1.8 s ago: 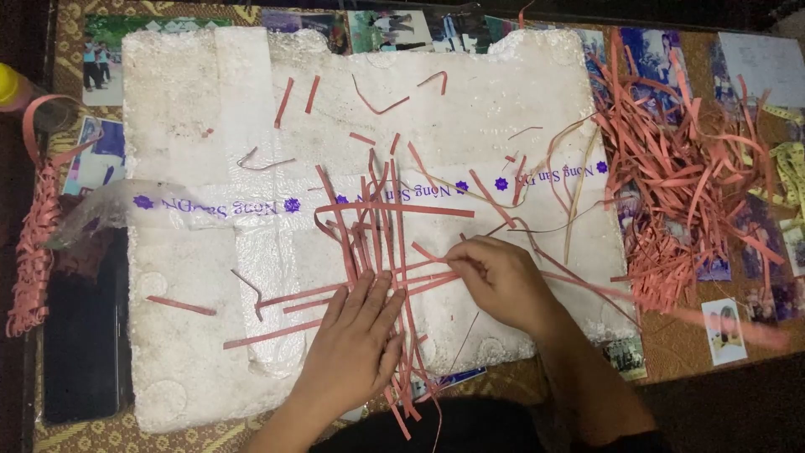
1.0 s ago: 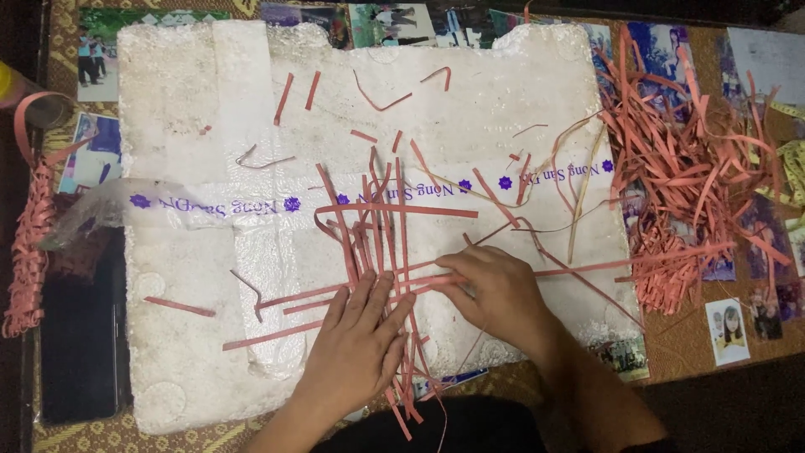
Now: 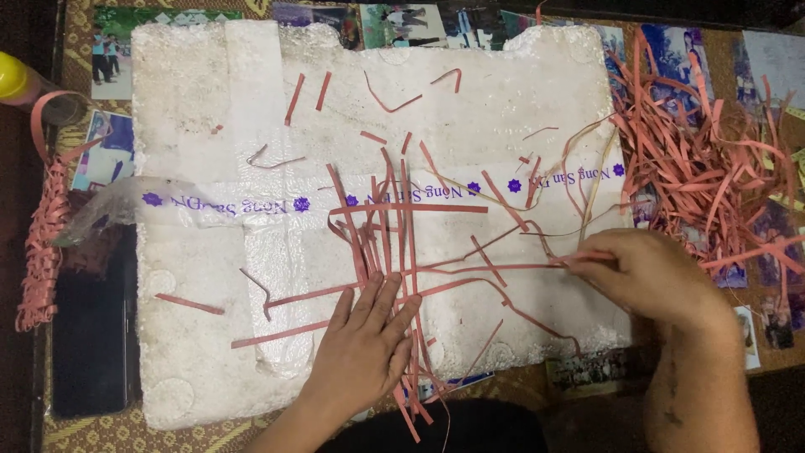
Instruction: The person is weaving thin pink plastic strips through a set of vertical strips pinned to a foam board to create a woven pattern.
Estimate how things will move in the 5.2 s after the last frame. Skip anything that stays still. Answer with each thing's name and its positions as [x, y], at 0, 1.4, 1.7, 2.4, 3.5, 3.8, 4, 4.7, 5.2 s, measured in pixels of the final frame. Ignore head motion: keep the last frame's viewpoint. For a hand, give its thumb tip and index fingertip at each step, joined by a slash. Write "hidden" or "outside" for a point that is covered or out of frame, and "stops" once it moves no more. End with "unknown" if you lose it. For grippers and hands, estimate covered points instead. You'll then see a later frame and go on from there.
long pink weaving strip: [711, 263] [616, 259] [709, 258] [534, 248] [512, 277] [519, 279] [520, 278] [521, 285] [532, 281]
bunch of pink strips: [391, 272] [391, 272] [391, 272] [391, 272] [381, 277] [384, 274] [384, 275] [381, 283] [380, 286]
thin pink strip: [503, 267] [544, 243] stops
thin pink strip: [430, 289] [482, 282] [615, 297] [600, 297] stops
left hand: [410, 340]/[417, 296] [409, 339]/[419, 296] [408, 341]/[420, 297] [408, 341]/[419, 299] [406, 341]/[404, 323] [407, 339]/[409, 319] [409, 345]/[405, 328] [405, 342]/[358, 290] [404, 339]/[372, 288]
right hand: [570, 269]/[585, 274] [496, 282]/[500, 285] [662, 263]/[652, 254] [421, 276]/[405, 263] [404, 304]/[389, 282] [414, 299]/[389, 272] [419, 299]/[391, 279] [412, 296]/[384, 283] [415, 301]/[394, 286]

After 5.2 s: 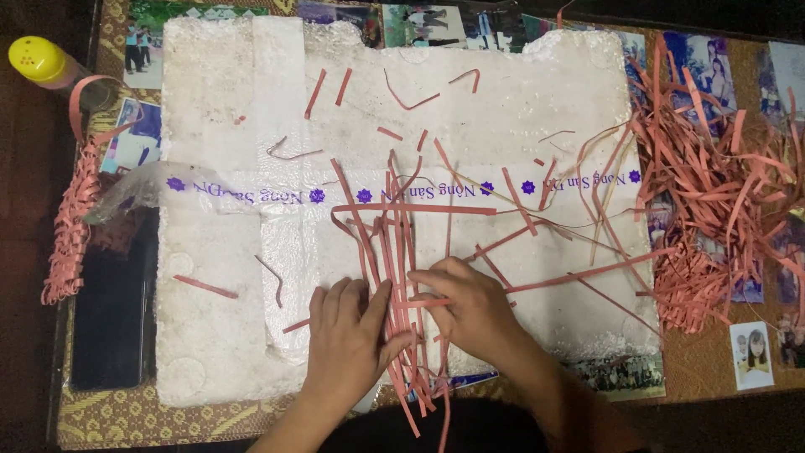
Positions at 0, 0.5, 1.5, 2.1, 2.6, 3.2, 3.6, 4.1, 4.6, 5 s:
long pink weaving strip: [547, 282] [556, 293] [552, 278] [548, 279] [553, 270] [536, 294] [534, 291] [545, 306] stops
left hand: [416, 334]/[387, 282] [419, 334]/[395, 289] [418, 328]/[399, 293] [411, 346]/[395, 306] [402, 347]/[396, 316] [409, 351]/[402, 317] [412, 348]/[404, 311] [407, 354]/[408, 315] stops
right hand: [428, 297]/[409, 281] [434, 290]/[432, 275] [428, 293]/[415, 285] [416, 299]/[414, 297] [448, 316]/[407, 300] [419, 313]/[412, 292] [414, 329]/[407, 303] [419, 319]/[413, 304] [423, 322]/[414, 297] [437, 320]/[416, 305]

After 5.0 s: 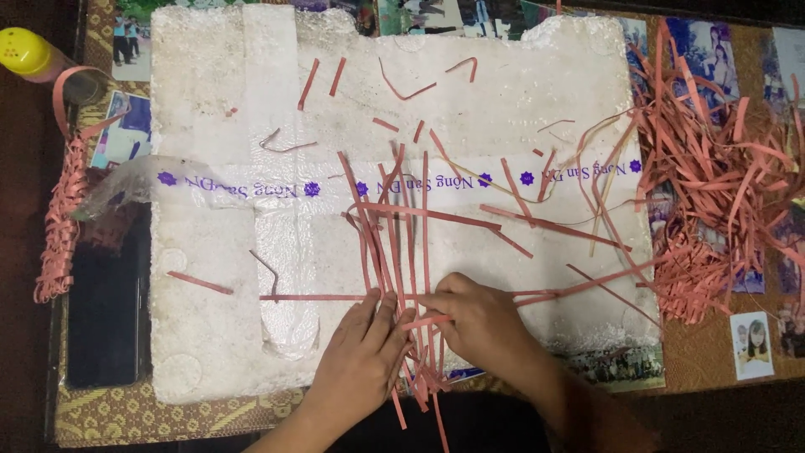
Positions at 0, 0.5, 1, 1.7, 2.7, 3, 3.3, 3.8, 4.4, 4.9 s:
long pink weaving strip: [547, 297] [559, 290] [604, 287] [609, 284] [609, 287] [604, 284] [600, 287] [621, 304] [605, 260] [597, 234]
left hand: [409, 348]/[408, 309] [410, 351]/[406, 318] [410, 349]/[414, 310] [406, 359]/[422, 314] stops
right hand: [435, 314]/[415, 300] [429, 310]/[415, 301] [467, 278]/[460, 268] [451, 280]/[446, 280] [442, 272]/[436, 277] [442, 276]/[434, 279] [439, 278]/[431, 280] [461, 274]/[460, 277] [433, 255]/[417, 256] [425, 263]/[413, 264]

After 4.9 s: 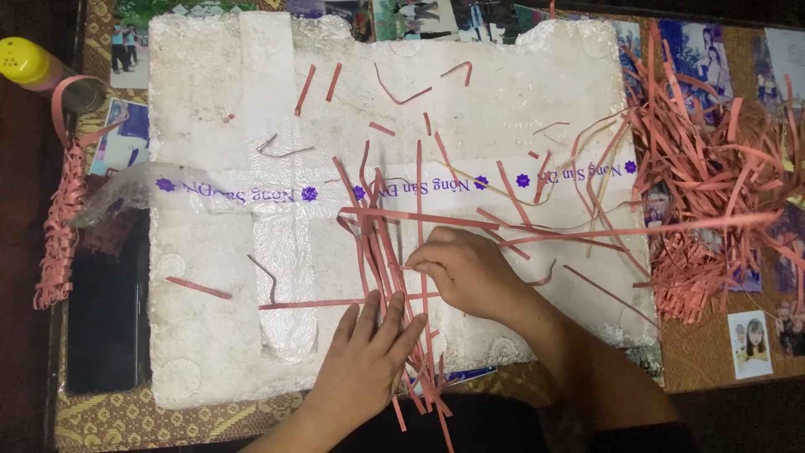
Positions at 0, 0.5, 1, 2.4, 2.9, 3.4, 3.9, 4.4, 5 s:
long pink weaving strip: [591, 234] [586, 247] [575, 242] [570, 254] [614, 256] [598, 262] [599, 259] [576, 260] [573, 238]
right hand: [421, 265]/[409, 267] [418, 260]/[409, 265] [424, 262]/[416, 266] [422, 264]/[417, 273] [469, 277]/[462, 280] [439, 278]/[433, 283] [442, 270]/[430, 272] [429, 263]/[419, 268] [424, 265]/[421, 272]

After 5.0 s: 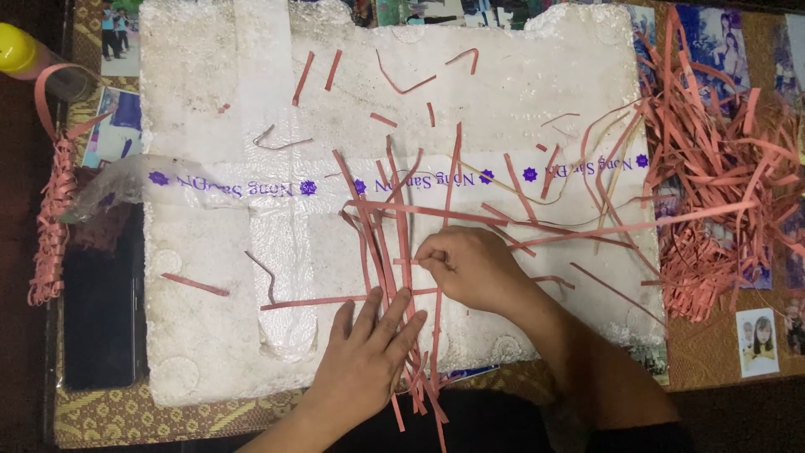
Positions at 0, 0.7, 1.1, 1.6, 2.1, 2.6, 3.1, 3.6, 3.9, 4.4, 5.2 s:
long pink weaving strip: [579, 235] [577, 243] [606, 266] [533, 271] [593, 280] hidden hidden hidden hidden hidden hidden
bunch of pink strips: [395, 278] [395, 278] [392, 281] [387, 283] [505, 242] [588, 205] [591, 219] stops
long curved pink strip: hidden hidden hidden hidden [360, 255] [376, 255] [372, 268] [372, 298] [351, 197] [356, 236] [401, 268]
left hand: [406, 358]/[422, 313] [403, 358]/[423, 315] [408, 346]/[407, 311] [356, 326]/[364, 305] [394, 343]/[394, 324] [381, 316]/[363, 302] [384, 358]/[386, 354] [360, 264]/[387, 308] [329, 138]/[354, 147] [333, 125]/[319, 148] [404, 338]/[410, 305]
right hand: [424, 261]/[421, 268] [424, 260]/[419, 264] [453, 251]/[450, 249] [366, 377]/[366, 282] [505, 266]/[494, 233] [575, 235]/[600, 188] [438, 287]/[427, 261] [442, 384]/[410, 371] [439, 362]/[434, 313] [400, 375]/[391, 332] [397, 379]/[393, 384]

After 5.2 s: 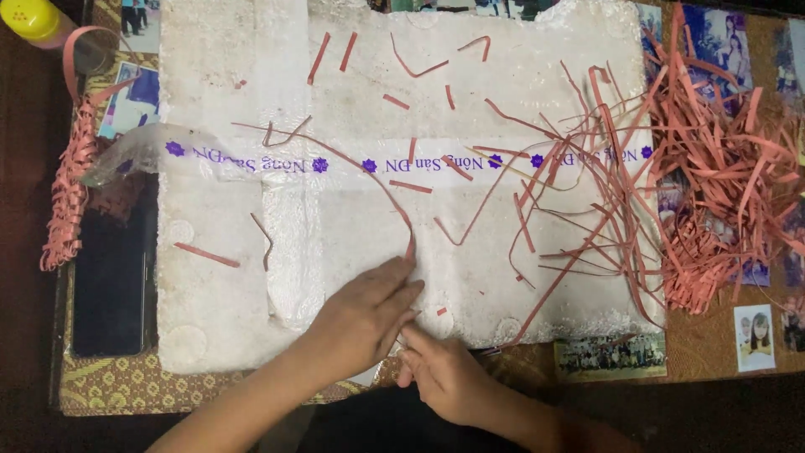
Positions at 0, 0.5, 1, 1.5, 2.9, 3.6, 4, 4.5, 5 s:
long curved pink strip: [411, 245] [403, 240] [403, 226] [402, 239] [402, 239] [396, 233] [397, 226] stops
long pink strip: hidden hidden hidden hidden [399, 230] [410, 262] [412, 273] stops
left hand: [412, 314]/[419, 282] [411, 302]/[410, 254] [413, 316]/[408, 223] [419, 333]/[405, 228] [416, 320]/[404, 229] [421, 318]/[416, 249] [420, 323]/[413, 253] [418, 323]/[416, 256] [418, 323]/[412, 268]
right hand: [404, 354]/[399, 360] [408, 357]/[394, 365] [398, 390]/[393, 402] [457, 248]/[456, 222] [450, 368]/[454, 375] [423, 401]/[436, 408] [400, 230]/[395, 213] [389, 204]/[391, 195] [387, 194]/[397, 193]

